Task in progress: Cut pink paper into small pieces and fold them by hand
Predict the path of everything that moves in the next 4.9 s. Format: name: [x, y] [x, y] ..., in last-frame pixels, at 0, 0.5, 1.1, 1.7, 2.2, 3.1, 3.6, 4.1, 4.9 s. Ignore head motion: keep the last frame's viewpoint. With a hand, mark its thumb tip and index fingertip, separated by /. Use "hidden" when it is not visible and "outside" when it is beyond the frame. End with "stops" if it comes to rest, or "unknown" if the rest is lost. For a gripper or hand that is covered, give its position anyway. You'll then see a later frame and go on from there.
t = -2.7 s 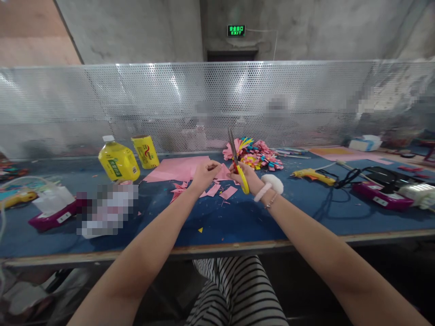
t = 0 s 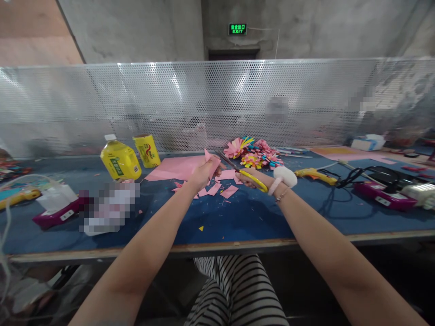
left hand: [216, 157]/[220, 161] [219, 158]/[220, 166] [218, 158]/[214, 158] stops

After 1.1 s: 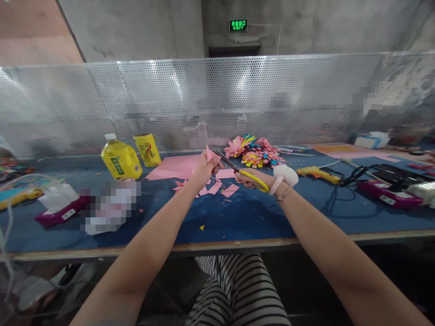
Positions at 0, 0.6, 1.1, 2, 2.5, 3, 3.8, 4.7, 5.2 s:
scissors with yellow and red handles: [239, 170] [237, 171] [237, 171] [235, 170] [236, 170] [236, 171] [237, 170] [243, 161] [241, 160]
folded pink paper piece: [211, 156] [213, 156] [214, 156] [214, 158] [214, 158] [214, 158] [213, 157] [222, 169] [227, 172]
left hand: [219, 156]/[215, 157] [220, 156]/[213, 153] [221, 156]/[214, 154] [220, 156]/[214, 155] [220, 157]/[214, 155] [218, 158]/[214, 156] [219, 159]/[214, 155] [224, 168]/[222, 167] [234, 175]/[232, 174]
right hand: [233, 175]/[239, 181] [232, 175]/[239, 182] [232, 175]/[239, 182] [233, 173]/[240, 184] [232, 175]/[239, 183] [231, 176]/[240, 183] [232, 177]/[240, 181] [232, 169]/[238, 170] [231, 172]/[235, 168]

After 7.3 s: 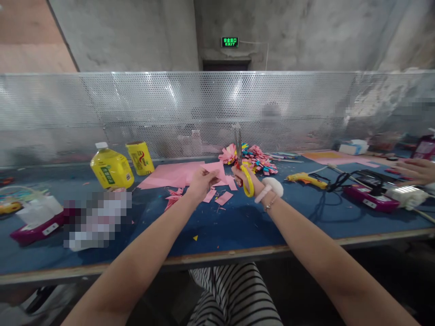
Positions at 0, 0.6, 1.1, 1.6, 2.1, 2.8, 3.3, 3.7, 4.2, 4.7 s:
scissors with yellow and red handles: [241, 165] [225, 176] [225, 176] [223, 175] [235, 167] [236, 165] [241, 163] [229, 170] [225, 175] [224, 175]
folded pink paper piece: [216, 171] [208, 164] [209, 164] [208, 165] [212, 168] [224, 171] [225, 174] [207, 163] [201, 160] [200, 159]
left hand: [221, 171]/[215, 173] [211, 162]/[209, 170] [211, 163]/[211, 169] [211, 164]/[212, 169] [215, 167]/[215, 174] [221, 176]/[217, 164] [226, 180]/[222, 182] [215, 167]/[212, 170] [214, 168]/[207, 168] [212, 166]/[209, 168]
right hand: [230, 168]/[235, 174] [223, 176]/[227, 188] [222, 175]/[225, 189] [218, 176]/[223, 191] [230, 165]/[231, 178] [226, 174]/[233, 179] [229, 170]/[235, 172] [222, 178]/[229, 183] [219, 182]/[225, 186] [220, 179]/[225, 188]

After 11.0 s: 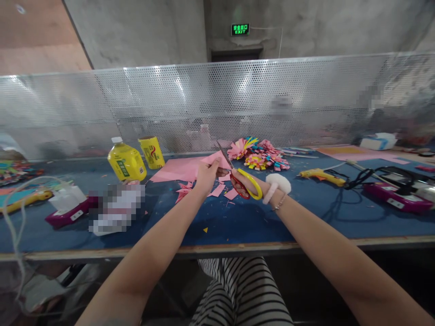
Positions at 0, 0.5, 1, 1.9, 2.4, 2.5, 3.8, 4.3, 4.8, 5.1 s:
scissors with yellow and red handles: [233, 169] [233, 170] [233, 169] [233, 169] [235, 168] [236, 167] [243, 161] [242, 169] [246, 160] [243, 160]
folded pink paper piece: [217, 160] [216, 160] [216, 160] [218, 161] [219, 161] [219, 161] [225, 164] [228, 182] stops
left hand: [221, 157]/[223, 166] [220, 158]/[223, 167] [220, 158]/[222, 167] [223, 160]/[225, 168] [222, 159]/[225, 167] [222, 159]/[225, 167] [230, 170]/[232, 169] [231, 173]/[235, 173] [233, 172]/[231, 171] [233, 174]/[231, 171]
right hand: [231, 170]/[237, 185] [229, 171]/[235, 184] [229, 172]/[235, 186] [231, 168]/[237, 184] [229, 169]/[236, 183] [231, 167]/[237, 182] [234, 169]/[240, 168] [240, 175]/[244, 171] [236, 169]/[241, 168] [233, 173]/[238, 169]

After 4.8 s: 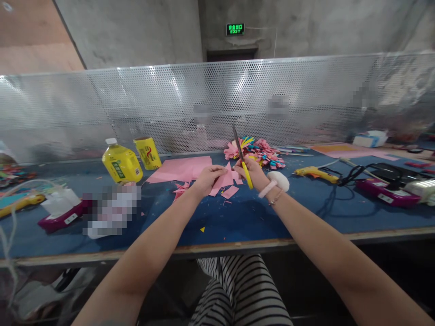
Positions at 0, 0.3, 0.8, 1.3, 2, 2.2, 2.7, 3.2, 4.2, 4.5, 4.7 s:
scissors with yellow and red handles: [242, 159] [238, 160] [246, 158] [244, 158] [227, 170] stops
folded pink paper piece: [224, 178] [223, 179] [226, 163] [214, 158] [203, 152] [203, 152] [203, 152] [202, 151] [202, 154] stops
left hand: [229, 172]/[227, 170] [229, 173]/[227, 171] [221, 164]/[218, 166] [225, 164]/[220, 168] [215, 157]/[216, 163] stops
right hand: [232, 168]/[237, 167] [229, 173]/[234, 169] [231, 168]/[238, 163] [231, 166]/[238, 166] [221, 178]/[230, 184] [222, 178]/[230, 184] [221, 178]/[230, 185] [220, 179]/[231, 186] [227, 170]/[229, 187] stops

